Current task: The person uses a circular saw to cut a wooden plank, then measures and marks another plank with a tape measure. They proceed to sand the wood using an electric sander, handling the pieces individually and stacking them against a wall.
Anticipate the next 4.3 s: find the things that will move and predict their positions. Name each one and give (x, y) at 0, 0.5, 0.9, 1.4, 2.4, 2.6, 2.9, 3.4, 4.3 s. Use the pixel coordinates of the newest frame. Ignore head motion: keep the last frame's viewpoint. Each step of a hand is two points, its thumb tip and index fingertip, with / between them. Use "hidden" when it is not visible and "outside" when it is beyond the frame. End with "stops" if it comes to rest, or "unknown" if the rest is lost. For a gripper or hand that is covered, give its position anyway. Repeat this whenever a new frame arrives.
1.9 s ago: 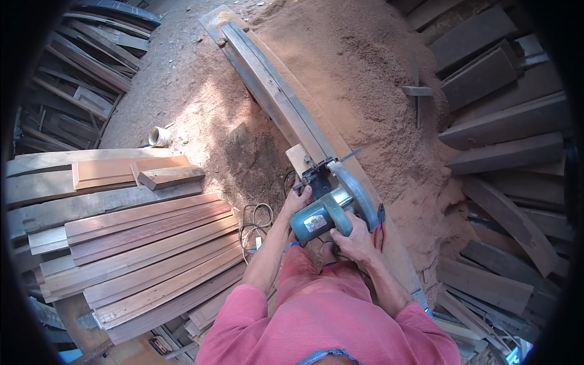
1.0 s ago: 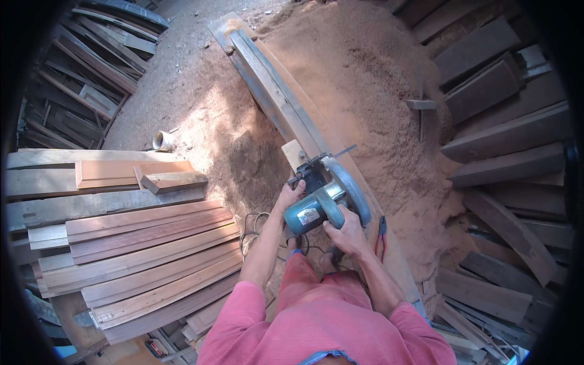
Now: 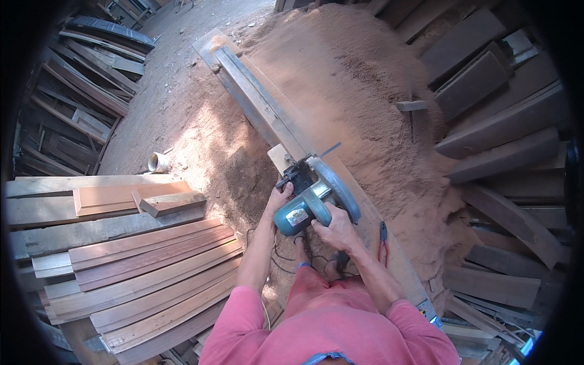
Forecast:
teal circular saw: (314, 195) (307, 186) (302, 179) (303, 170) (285, 151) (280, 146) (277, 143) (269, 132) (255, 120)
left hand: (291, 182)/(290, 171) (283, 174)/(287, 168) (279, 167)/(284, 163) (280, 159)/(287, 158) (263, 142)/(269, 143) (258, 138)/(264, 140) (256, 135)/(263, 136) (250, 127)/(257, 128) (255, 150)/(257, 144)
right hand: (315, 221)/(319, 212) (307, 212)/(310, 201) (302, 204)/(305, 192) (301, 192)/(306, 184) (280, 170)/(285, 162) (274, 165)/(280, 157) (271, 159)/(278, 152) (262, 147)/(268, 141) (247, 135)/(253, 127)

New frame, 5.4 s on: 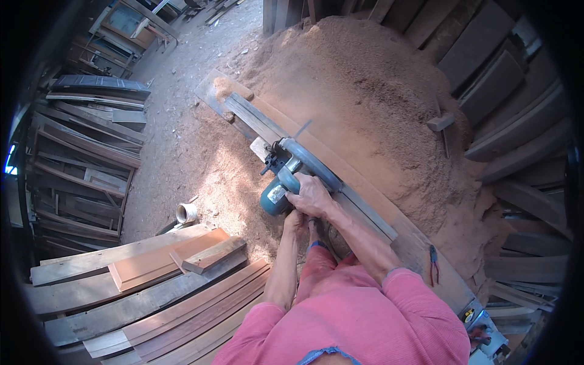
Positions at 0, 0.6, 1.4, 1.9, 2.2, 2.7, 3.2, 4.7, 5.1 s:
teal circular saw: (292, 172) (281, 155) (261, 139) (250, 128) (243, 122) (236, 117) (226, 106) (216, 99) (216, 98)
left hand: (306, 200)/(307, 194) (297, 186)/(295, 179) (277, 167)/(272, 163) (264, 154)/(262, 150) (259, 151)/(257, 145) (251, 147)/(247, 142) (239, 130)/(237, 128) (228, 121)/(226, 119) (230, 121)/(228, 119)
right hand: (289, 194)/(294, 183) (277, 174)/(281, 164) (253, 155)/(259, 148) (241, 143)/(247, 136) (234, 136)/(238, 129) (225, 130)/(231, 124) (214, 115)/(220, 110) (203, 105)/(208, 101) (202, 104)/(208, 100)

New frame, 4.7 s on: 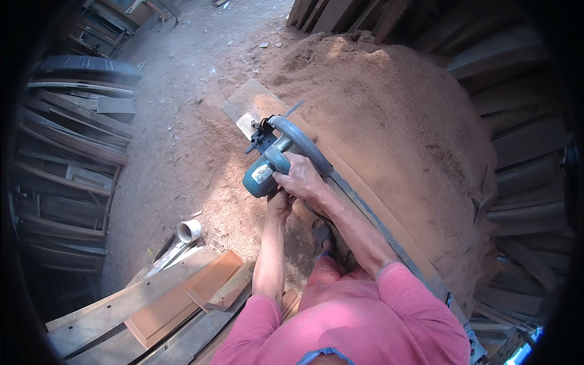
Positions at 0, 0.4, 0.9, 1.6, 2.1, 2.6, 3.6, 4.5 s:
teal circular saw: (280, 151) (280, 150) (283, 145) (279, 149) (279, 143) (283, 149) (350, 327) (349, 339)
left hand: (292, 181)/(283, 172) (293, 179)/(285, 171) (292, 174)/(287, 167) (291, 183)/(286, 176) (291, 173)/(287, 166) (291, 180)/(285, 169) (352, 341)/(356, 336) (326, 345)/(339, 340)
right hand: (275, 175)/(279, 164) (275, 174)/(280, 162) (278, 170)/(278, 156) (276, 178)/(276, 164) (278, 169)/(278, 157) (275, 179)/(276, 167) (339, 347)/(342, 338) (342, 363)/(340, 356)

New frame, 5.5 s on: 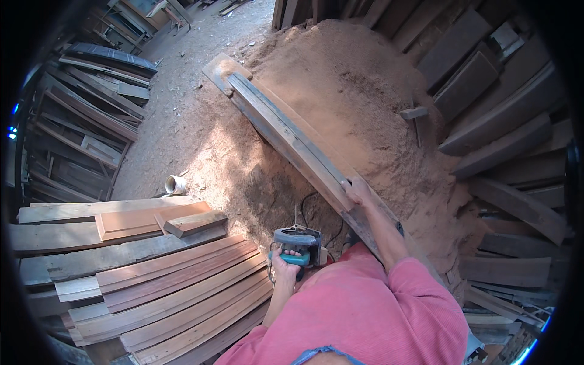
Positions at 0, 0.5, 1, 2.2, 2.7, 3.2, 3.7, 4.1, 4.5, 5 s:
teal circular saw: (296, 246) (304, 241) (313, 241) (271, 256) (277, 248) (278, 247) (277, 244) (276, 247) (282, 247) (282, 245)
red-handled pliers: (400, 229) (399, 230) (397, 236) (300, 275) (307, 271) (309, 269) (305, 265) (308, 270) (316, 272) (312, 266)
left hand: (280, 249)/(283, 251) (287, 242)/(289, 244) (297, 245)/(298, 247) (264, 273)/(266, 273) (268, 266)/(270, 266) (270, 265)/(272, 265) (268, 263)/(270, 263) (266, 264)/(267, 265) (272, 263)/(274, 265) (273, 262)/(274, 263)
right hand: (343, 183)/(346, 180) (403, 243)/(409, 233) (396, 241)/(396, 238) (309, 281)/(298, 281) (318, 279)/(314, 277) (320, 277)/(311, 275) (317, 273)/(315, 273) (316, 280)/(316, 280) (325, 279)/(320, 281) (326, 276)/(323, 277)

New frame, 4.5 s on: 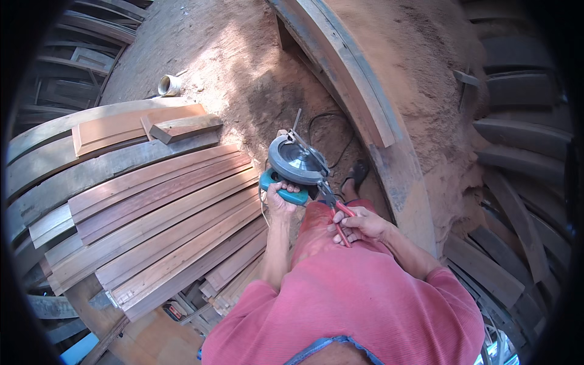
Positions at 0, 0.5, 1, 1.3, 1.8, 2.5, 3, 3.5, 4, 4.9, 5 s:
teal circular saw: (296, 166) (298, 163) (299, 162) (300, 162) (295, 166) (308, 171) (309, 172) (302, 169) (301, 169) (317, 167) (315, 166)
red-handled pliers: (335, 208) (336, 201) (339, 204) (340, 202) (369, 184) (406, 181) stops
left hand: (279, 183)/(280, 186) (281, 181)/(282, 184) (282, 181)/(283, 183) (282, 180)/(283, 183) (277, 185)/(279, 185) (285, 194)/(287, 195) (284, 196)/(286, 197) (278, 197)/(280, 196) (277, 200)/(278, 194) (289, 194)/(292, 182) (288, 194)/(292, 177)
right hand: (344, 221)/(337, 221) (350, 217)/(347, 218) (354, 216)/(340, 214) (357, 214)/(349, 215) (378, 208)/(375, 195) (314, 245)/(321, 238) (313, 240)/(317, 237) (313, 242)/(320, 238) (318, 231)/(325, 228) (333, 226)/(339, 225) (333, 225)/(339, 225)

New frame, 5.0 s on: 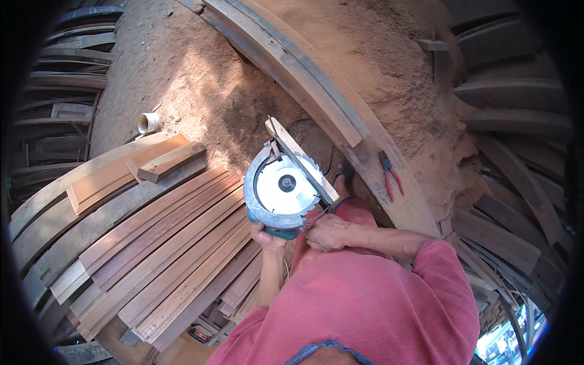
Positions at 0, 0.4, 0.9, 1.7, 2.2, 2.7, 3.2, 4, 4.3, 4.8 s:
teal circular saw: (283, 188) (287, 183) (282, 188) (272, 198) (261, 203) (265, 201) (264, 209) (271, 199) stops
red-handled pliers: (389, 174) (389, 174) (388, 171) (339, 208) (329, 210) (333, 207) (336, 207) (335, 225) stops
left hand: (261, 222)/(263, 203) (266, 216)/(266, 209) (257, 221)/(261, 199) (259, 224)/(261, 223) (249, 232)/(251, 230) (253, 228)/(255, 227) (250, 242)/(251, 225) (258, 230)/(258, 220) (259, 230)/(259, 224) (259, 225)/(261, 223)
right hand: (312, 243)/(319, 240) (313, 235)/(318, 234) (389, 191)/(395, 179) (353, 237)/(342, 231) (343, 238)/(334, 236) (341, 235)/(338, 235) (351, 234)/(346, 234) (359, 240)/(354, 241) (359, 238)/(353, 238) (354, 239)/(350, 239)

